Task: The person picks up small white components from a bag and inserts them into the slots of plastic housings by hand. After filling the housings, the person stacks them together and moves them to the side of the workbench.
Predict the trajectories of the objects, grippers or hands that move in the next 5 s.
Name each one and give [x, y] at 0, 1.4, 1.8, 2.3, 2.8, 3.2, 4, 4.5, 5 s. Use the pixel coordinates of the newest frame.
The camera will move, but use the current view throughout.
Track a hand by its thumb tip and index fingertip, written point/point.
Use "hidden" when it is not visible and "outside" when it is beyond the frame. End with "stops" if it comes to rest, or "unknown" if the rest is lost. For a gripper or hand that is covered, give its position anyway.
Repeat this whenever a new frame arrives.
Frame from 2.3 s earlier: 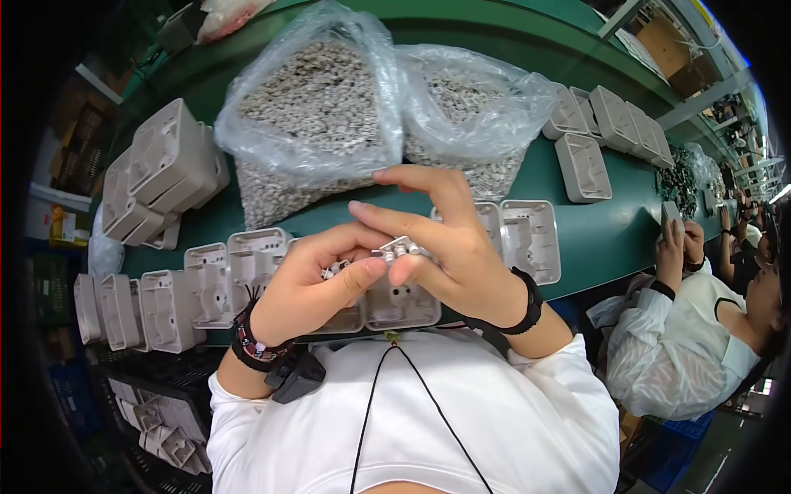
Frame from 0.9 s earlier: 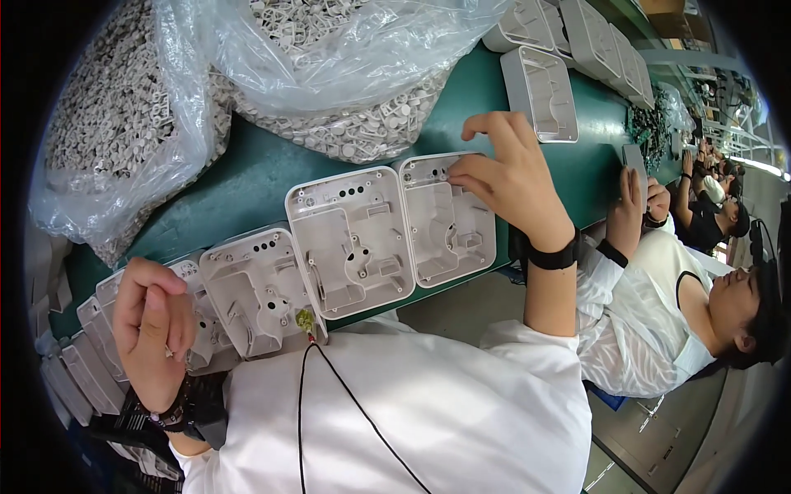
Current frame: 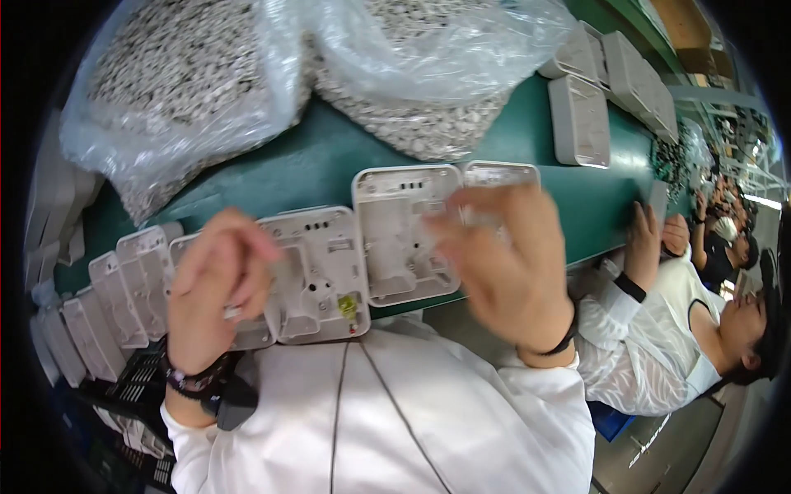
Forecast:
handful of small white components: [232, 311] hidden hidden hidden hidden hidden hidden [201, 315] [213, 316]
small white component: hidden [322, 291] [430, 192] [420, 180] [422, 185] [419, 185] [428, 178] hidden hidden
left hand: [219, 228]/[267, 253] [314, 308]/[316, 309] [246, 296]/[273, 296] [154, 297]/[207, 288] [140, 294]/[191, 284] unknown
right hand: [448, 256]/[442, 231] [344, 314]/[336, 299] [442, 197]/[446, 183] [442, 186]/[439, 182] [448, 194]/[436, 183] [451, 200]/[434, 190] [468, 185]/[439, 176] [439, 198]/[416, 176] [239, 306]/[219, 273]

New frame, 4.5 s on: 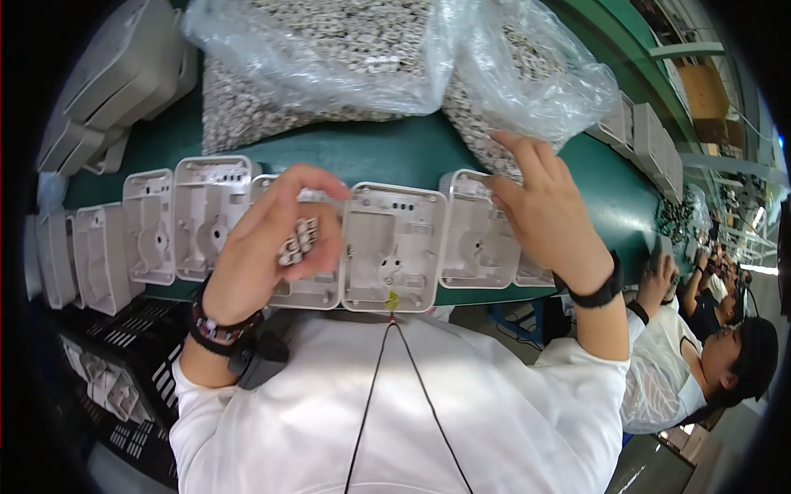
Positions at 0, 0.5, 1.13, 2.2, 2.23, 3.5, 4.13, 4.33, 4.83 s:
white plastic housing: [534, 262] [534, 262] [534, 262] [534, 262] [534, 262] [547, 248] [580, 245] [577, 235] [582, 235]
white plastic housing: [480, 232] [480, 232] [480, 232] [480, 232] [480, 232] [471, 236] [526, 236] [519, 228] [520, 223]
white plastic housing: [393, 248] [393, 248] [393, 248] [393, 248] [393, 248] [393, 248] [451, 253] [446, 246] [446, 241]
white plastic housing: [300, 247] [300, 247] [300, 247] [300, 247] [300, 247] [282, 240] [358, 240] stops
handful of small white components: [298, 242] [312, 246] hidden [212, 236] [210, 237] hidden hidden hidden hidden
small white component: hidden [337, 225] [341, 253] [402, 200] [402, 200] hidden hidden hidden hidden
left hand: [281, 167]/[345, 203] [296, 164]/[365, 179] [330, 230]/[331, 247] [164, 193]/[237, 225] [161, 194]/[237, 226] [281, 268]/[260, 264] [351, 266]/[332, 258] [350, 261]/[336, 250] [301, 235]/[294, 226]
right hand: [507, 203]/[494, 182] [339, 245]/[340, 203] [354, 253]/[351, 232] [436, 209]/[424, 197] [441, 208]/[426, 196] [448, 292]/[502, 244] [500, 289]/[539, 247] [504, 272]/[550, 235] [486, 264]/[542, 233]

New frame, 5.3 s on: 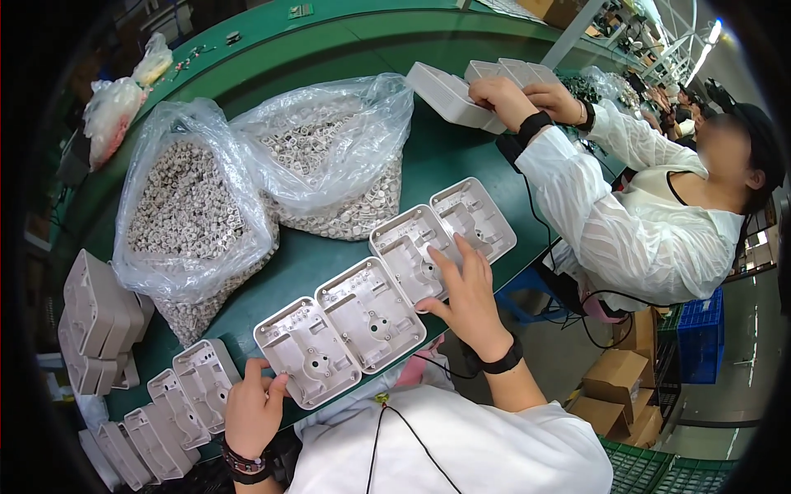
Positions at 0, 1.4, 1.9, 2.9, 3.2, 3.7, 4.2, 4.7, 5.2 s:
white plastic housing: [475, 221] [532, 133] [526, 130] hidden hidden hidden [544, 134] stops
white plastic housing: [417, 253] [501, 143] [508, 135] hidden hidden hidden [523, 136] stops
white plastic housing: [371, 315] [485, 169] [486, 138] [496, 145] stops
white plastic housing: [307, 353] [450, 185] [452, 150] stops
white plastic housing: [210, 384] [210, 384] [210, 384] [214, 382] [208, 388] [326, 342] [422, 304] stops
white plastic housing: [178, 409] [178, 409] [178, 409] [178, 409] [179, 412] [271, 376] [351, 329] stops
white plastic housing: [157, 441] [157, 441] [157, 441] [169, 436] [157, 435] [205, 412] [283, 353] stops
left hand: [282, 377]/[269, 366] [451, 205]/[435, 205] [443, 208]/[438, 194] [159, 447]/[159, 448] [153, 448]/[154, 450] [190, 422]/[187, 422] [281, 359]/[272, 361] [350, 344]/[385, 311] [391, 378]/[378, 359]
right hand: [419, 302]/[437, 249] [498, 152]/[510, 134] [513, 116]/[525, 107] [247, 374]/[238, 359] [217, 410]/[193, 402] [335, 384]/[308, 380] [412, 342]/[387, 326] [372, 377]/[359, 363] [398, 363]/[393, 354]

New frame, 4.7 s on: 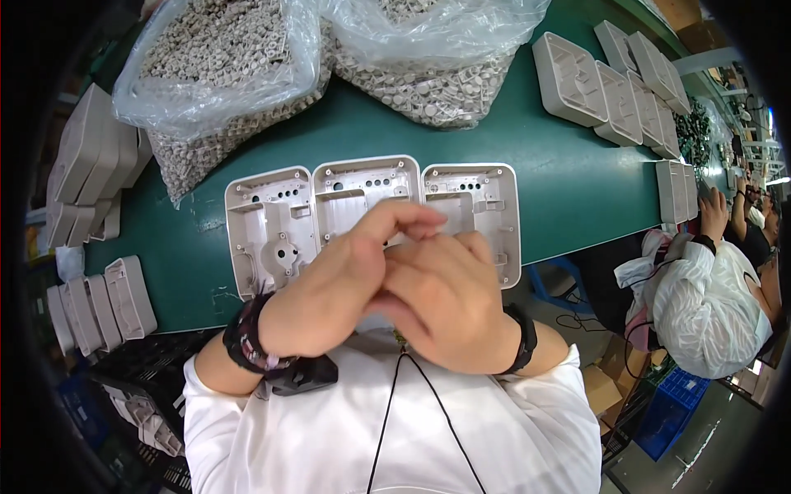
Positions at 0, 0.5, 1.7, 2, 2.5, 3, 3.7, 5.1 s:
white plastic housing: [472, 225] [472, 225] [472, 225] [472, 225] [472, 225] [472, 225] [472, 225] [501, 196]
small white component: hidden [412, 281] [480, 188] [474, 178] hidden hidden hidden hidden
left hand: [376, 244]/[436, 217] [406, 311]/[398, 278] [192, 196]/[218, 218] [184, 179]/[259, 192] [226, 162]/[313, 179] [215, 166]/[311, 177] [184, 248]/[191, 240] [77, 307]/[71, 309]
right hand: [380, 300]/[373, 277] [421, 293]/[425, 281] [493, 195]/[494, 189] [496, 201]/[476, 180] [305, 269]/[275, 259] [308, 271]/[288, 268] [396, 184]/[396, 179] [524, 183]/[516, 158]

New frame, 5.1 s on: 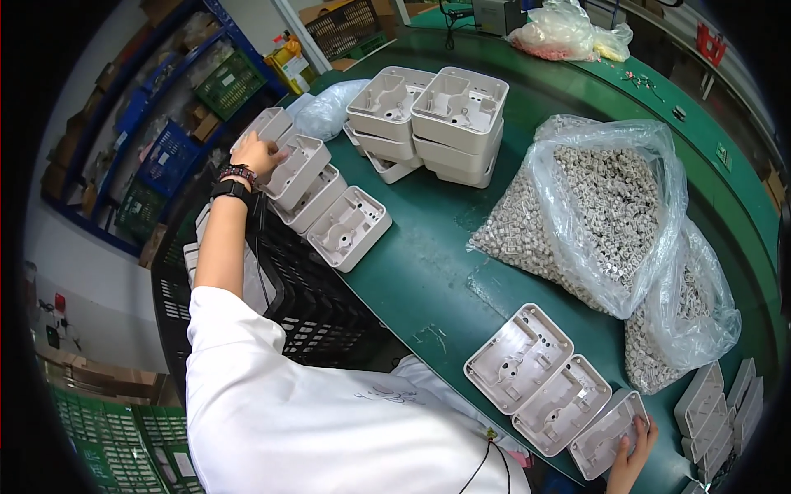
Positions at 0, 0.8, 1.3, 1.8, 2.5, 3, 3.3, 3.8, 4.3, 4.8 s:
white plastic housing: [609, 435] [610, 432] [611, 432] [610, 438] [605, 442] [596, 442] [632, 455] [658, 457] stops
white plastic housing: [562, 404] [562, 404] [562, 404] [562, 404] [565, 410] [556, 409] [599, 431] [633, 441] stops
white plastic housing: [519, 358] [519, 358] [519, 358] [519, 358] [521, 365] [509, 359] [557, 390] [605, 409] stops
white plastic housing: hidden [438, 293] [474, 320] [474, 320] [473, 321] [472, 324] [518, 351] [558, 372] stops
white plastic housing: [263, 133] [394, 207] [426, 249] [426, 258] [439, 257] [432, 259] [478, 291] [516, 315] stops
white plastic housing: [297, 169] [297, 169] [297, 169] [297, 169] [297, 169] [297, 169] [297, 169] [297, 169] [353, 189] [459, 278]
left hand: [282, 155]/[274, 147] [397, 240]/[388, 237] [447, 284]/[443, 275] [442, 309]/[451, 282] [426, 295]/[425, 280] [426, 296]/[420, 286] [488, 331]/[478, 318] [443, 241]/[427, 227] [355, 213]/[353, 201] [461, 288]/[465, 274]
right hand: [626, 437]/[635, 420] [621, 440]/[638, 420] [599, 460]/[620, 440] [602, 458]/[623, 439] [626, 459]/[636, 445] [607, 464]/[627, 451] [633, 474]/[649, 464] [658, 482]/[665, 474] stops

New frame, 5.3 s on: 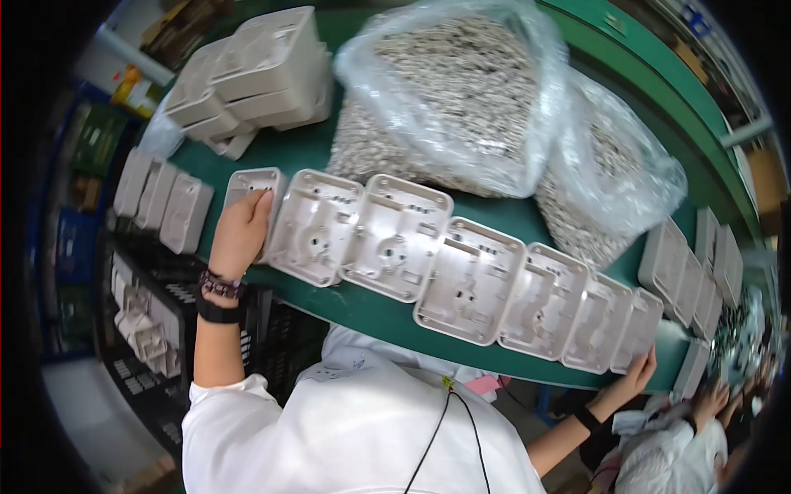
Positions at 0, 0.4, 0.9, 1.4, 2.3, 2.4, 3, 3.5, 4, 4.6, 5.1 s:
white plastic housing: [638, 331] [617, 329] [615, 333] [615, 333] [615, 333] [615, 333] [615, 333] [615, 333] [615, 333] hidden hidden
white plastic housing: [597, 322] [579, 322] [571, 321] stops
white plastic housing: [544, 303] [507, 297] [503, 304] stops
white plastic housing: [470, 280] [426, 276] stops
white plastic housing: [395, 237] [353, 234] stops
white plastic housing: [315, 228] [278, 226] stops
white plastic housing: [252, 210] [224, 205] [232, 212] stops
handful of small white components: hidden hidden hidden hidden [417, 58] [417, 58] [484, 335] [514, 320] [423, 320] [371, 288] hidden
left hand: [269, 199]/[265, 201] [240, 209]/[235, 197] [242, 204]/[232, 183] [278, 223]/[281, 213] [331, 150]/[373, 149] [355, 150]/[399, 152] [480, 255]/[513, 281] [489, 311]/[506, 325] [459, 333]/[467, 317] [424, 311]/[430, 291] [302, 228]/[319, 213]
right hand: [645, 355]/[650, 343] [629, 353]/[638, 340] [658, 263]/[655, 233] [459, 92]/[459, 73] [441, 64]/[441, 36] [417, 82]/[415, 47] [453, 340]/[460, 303] [490, 324]/[490, 277] [482, 344]/[482, 314] [502, 296]/[506, 278] [532, 278]/[533, 272]

